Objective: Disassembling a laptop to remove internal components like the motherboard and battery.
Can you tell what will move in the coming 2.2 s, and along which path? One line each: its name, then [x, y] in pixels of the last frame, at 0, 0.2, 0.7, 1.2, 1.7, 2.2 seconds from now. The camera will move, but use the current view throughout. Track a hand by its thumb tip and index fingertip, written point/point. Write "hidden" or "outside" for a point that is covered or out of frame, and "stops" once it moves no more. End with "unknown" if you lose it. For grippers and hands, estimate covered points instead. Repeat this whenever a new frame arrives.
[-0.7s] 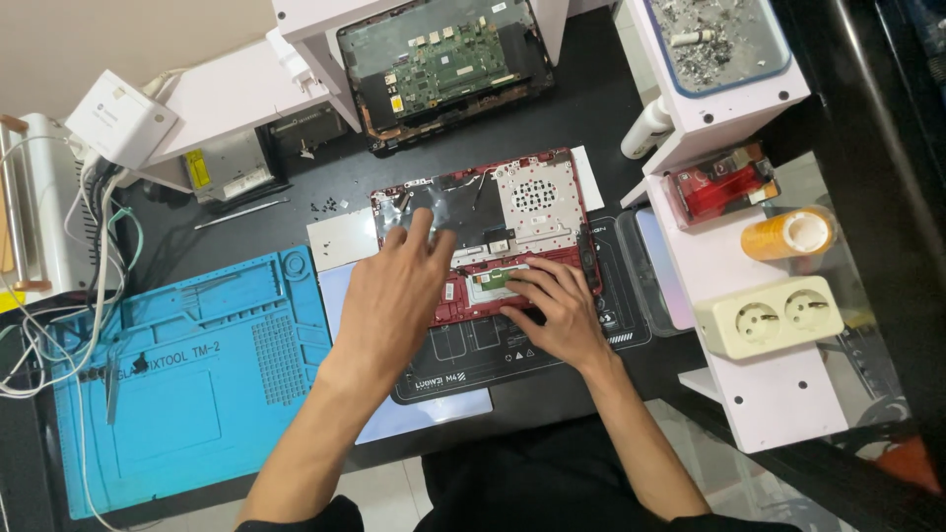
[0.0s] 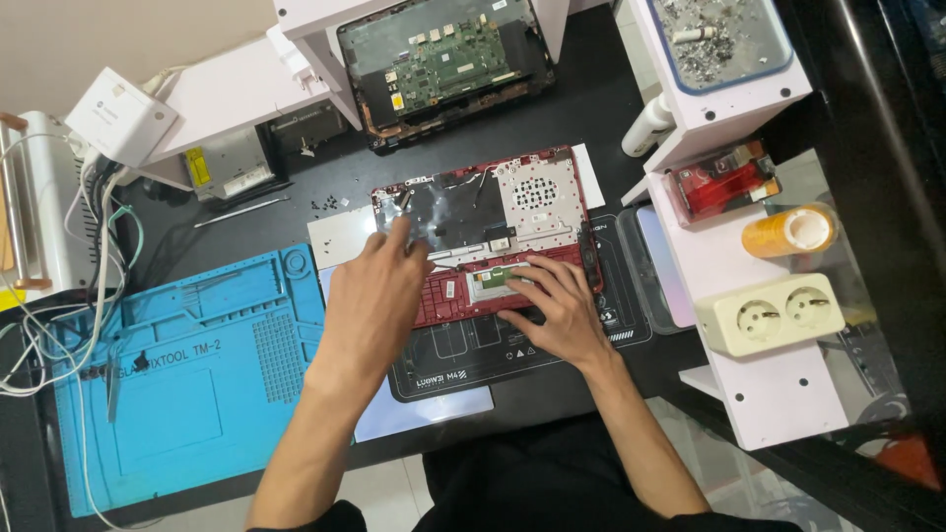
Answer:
thin metal screwdriver with black handle: hidden hidden [452, 310] [469, 320] [477, 317] [430, 308]
left hand: [416, 275]/[411, 260] [398, 274]/[381, 277] [417, 317]/[411, 312] [434, 337]/[427, 335] [448, 331]/[444, 329] [410, 334]/[412, 334]
right hand: [503, 316]/[511, 283] [511, 302]/[515, 271] [517, 299]/[515, 290] [523, 294]/[529, 290] [525, 296]/[525, 293] [504, 324]/[510, 278]

